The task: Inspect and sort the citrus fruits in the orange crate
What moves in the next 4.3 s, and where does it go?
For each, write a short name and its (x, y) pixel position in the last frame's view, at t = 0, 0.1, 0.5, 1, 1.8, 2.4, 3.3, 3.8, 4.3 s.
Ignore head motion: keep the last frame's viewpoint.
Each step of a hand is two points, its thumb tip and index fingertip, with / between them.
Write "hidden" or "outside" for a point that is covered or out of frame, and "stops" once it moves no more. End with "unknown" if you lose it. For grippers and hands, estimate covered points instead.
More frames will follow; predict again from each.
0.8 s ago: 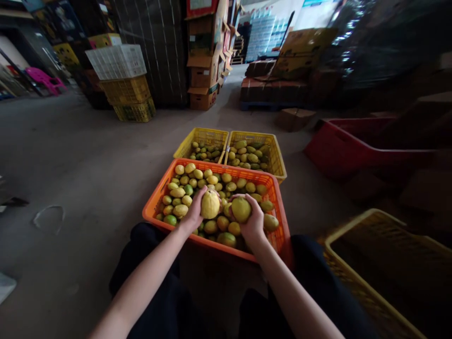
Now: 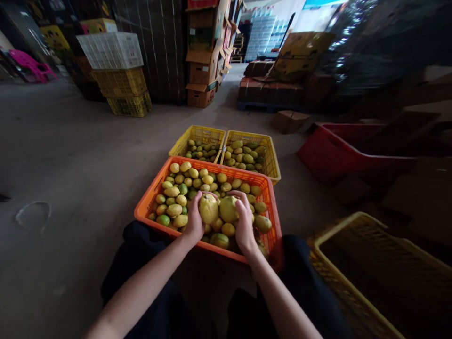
elongated yellow-green citrus fruit: (229, 208) (224, 207) (227, 193) (223, 203) (223, 203) (222, 206) (213, 198) (209, 194) (202, 197)
large bumpy yellow citrus fruit: (208, 208) (204, 205) (202, 200) (202, 200) (203, 198) (204, 200) (215, 212) (206, 214) (222, 203)
left hand: (199, 189)/(211, 198) (194, 186)/(206, 195) (189, 179)/(201, 187) (193, 183)/(205, 191) (196, 180)/(207, 188) (198, 190)/(206, 190) (207, 195)/(216, 194) (199, 186)/(209, 187) (193, 183)/(202, 182)
right hand: (237, 199)/(229, 197) (226, 198)/(225, 197) (231, 197)/(232, 192) (216, 214)/(223, 190) (212, 213)/(220, 191) (219, 197)/(214, 206) (223, 198)/(223, 191) (199, 219)/(208, 198) (214, 210)/(225, 191)

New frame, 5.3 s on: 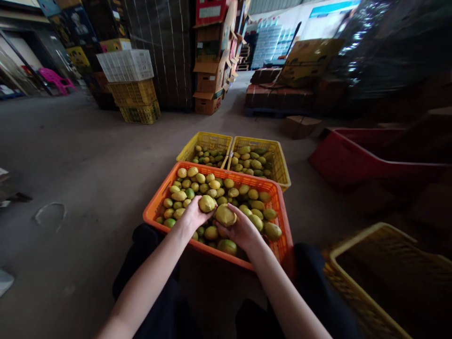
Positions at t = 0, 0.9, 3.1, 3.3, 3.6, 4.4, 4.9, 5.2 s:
elongated yellow-green citrus fruit: (207, 203) (204, 196) (205, 202) (200, 202) (200, 201) (200, 192) (210, 196) (226, 194)
large bumpy yellow citrus fruit: (225, 216) (238, 217) (245, 212) (250, 214) (259, 218) (245, 214) (253, 216) (259, 212)
left hand: (204, 196)/(207, 191) (200, 186)/(210, 191) (200, 194)/(211, 194) (197, 196)/(207, 196) (199, 193)/(207, 195) (195, 184)/(206, 189) (207, 190)/(216, 196) (219, 186)/(233, 194)
right hand: (225, 206)/(222, 205) (239, 199)/(236, 202) (248, 205)/(243, 203) unknown

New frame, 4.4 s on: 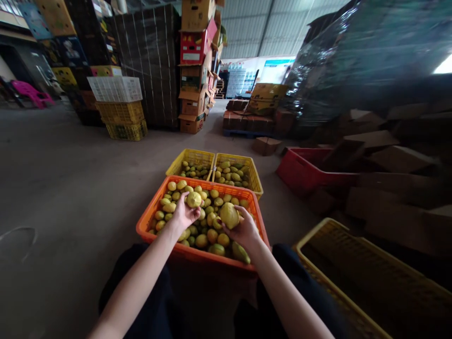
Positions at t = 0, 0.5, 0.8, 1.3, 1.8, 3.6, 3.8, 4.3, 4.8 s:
elongated yellow-green citrus fruit: (194, 200) (201, 203) (214, 200) (207, 203) (210, 190) (215, 190) (216, 191) (205, 195) (207, 197)
large bumpy yellow citrus fruit: (230, 215) (236, 216) (240, 213) (239, 212) (239, 201) (240, 203) (240, 203) (242, 207) (238, 213)
left hand: (189, 192)/(198, 196) (198, 198)/(206, 203) (208, 194)/(219, 199) (202, 197)/(213, 202) (218, 196)/(207, 183) (211, 192)/(212, 187) (210, 189)/(214, 187) (201, 186)/(208, 191) (200, 188)/(208, 187)
right hand: (232, 206)/(225, 207) (236, 206)/(231, 211) (241, 204)/(235, 207) (241, 205)/(232, 208) (228, 205)/(240, 194) (245, 197)/(239, 196) (244, 196)/(238, 197) (245, 198)/(241, 199) (241, 203)/(235, 204)

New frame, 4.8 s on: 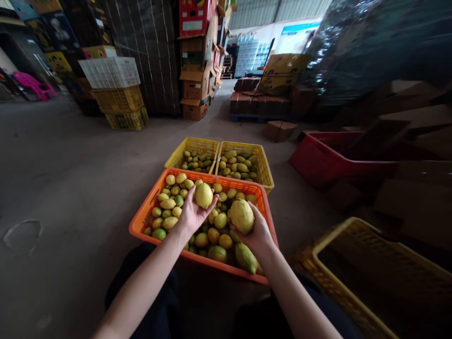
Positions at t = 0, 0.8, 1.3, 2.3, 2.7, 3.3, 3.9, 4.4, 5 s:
elongated yellow-green citrus fruit: (203, 196) (202, 199) (200, 200) (206, 195) (211, 194) (201, 196) (212, 209) (201, 210) (201, 210)
large bumpy yellow citrus fruit: (242, 216) (246, 213) (245, 217) (241, 203) (236, 201) (236, 206) (264, 206) (247, 221) (249, 174)
left hand: (196, 186)/(205, 184) (197, 186)/(204, 187) (196, 191)/(202, 185) (209, 191)/(205, 187) (221, 201)/(211, 186) (197, 186)/(203, 179) (213, 205)/(216, 208) (199, 210)/(199, 212) (187, 228)/(185, 225)
right hand: (245, 203)/(238, 205) (248, 207)/(244, 205) (249, 205)/(246, 204) (241, 198)/(243, 195) (228, 208)/(239, 194) (243, 193)/(236, 188) (273, 195)/(266, 191) (251, 209)/(246, 207) (268, 183)/(261, 189)

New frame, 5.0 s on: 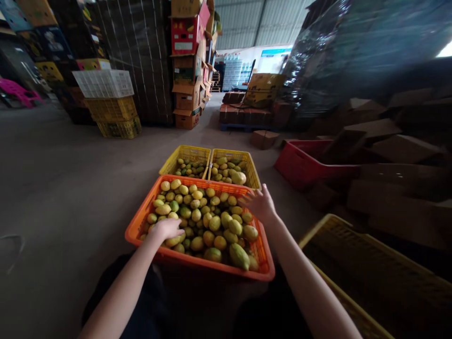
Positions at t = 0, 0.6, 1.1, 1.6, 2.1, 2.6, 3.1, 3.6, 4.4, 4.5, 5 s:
greenish oval citrus fruit: (235, 227) (233, 227) (247, 195) (266, 195) (278, 192) (242, 194) (229, 192) (229, 190) (222, 195) stops
smooth yellow citrus fruit: (226, 219) (226, 219) (226, 219) (228, 223) (229, 201) (219, 193) (207, 190) (207, 189) (203, 193) stops
left hand: (183, 232)/(181, 229) (185, 233)/(186, 225) (209, 239)/(216, 232) (231, 229)/(226, 217) (235, 209)/(227, 196) (226, 204)/(216, 184) (213, 202)/(208, 185) (214, 201)/(206, 186) (201, 185)/(203, 189) (201, 187)/(202, 190) (197, 188)/(203, 192)
right hand: (255, 185)/(250, 191) (228, 230)/(229, 224) (241, 192)/(243, 190) (254, 195)/(261, 192) (265, 193)/(273, 190) (235, 199)/(240, 186) (222, 200)/(231, 186) (228, 199)/(235, 188) (228, 188)/(219, 193) (226, 188)/(217, 196) (223, 189)/(217, 200)

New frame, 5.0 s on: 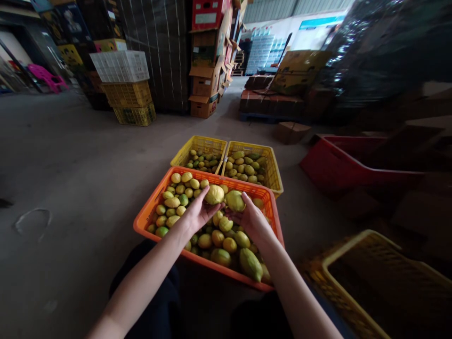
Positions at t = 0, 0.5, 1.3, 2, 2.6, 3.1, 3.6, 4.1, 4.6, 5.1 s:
greenish oval citrus fruit: (236, 201) (245, 193) (242, 205) (230, 210) (231, 196) (230, 198) (225, 199) (226, 196) (214, 199) (214, 200)
smooth yellow citrus fruit: (214, 195) (217, 189) (230, 198) (248, 206) (254, 198) (256, 203) (250, 207) (251, 205) (245, 208) (246, 214)
left hand: (210, 186)/(217, 191) (231, 201)/(213, 180) (232, 201)/(228, 186) (240, 225)/(234, 201) (232, 204)/(235, 185) (234, 198)/(231, 191) (223, 185)/(235, 198) (225, 192)/(223, 189) (211, 189)/(221, 190) (212, 190)/(220, 190)
right hand: (240, 191)/(232, 202) (237, 199)/(251, 189) (229, 202)/(231, 192) (258, 203)/(237, 201) (242, 205)/(255, 186) (254, 202)/(253, 195) (254, 194)/(241, 207) (253, 197)/(249, 196) (250, 192)/(241, 198) (246, 197)/(242, 202)

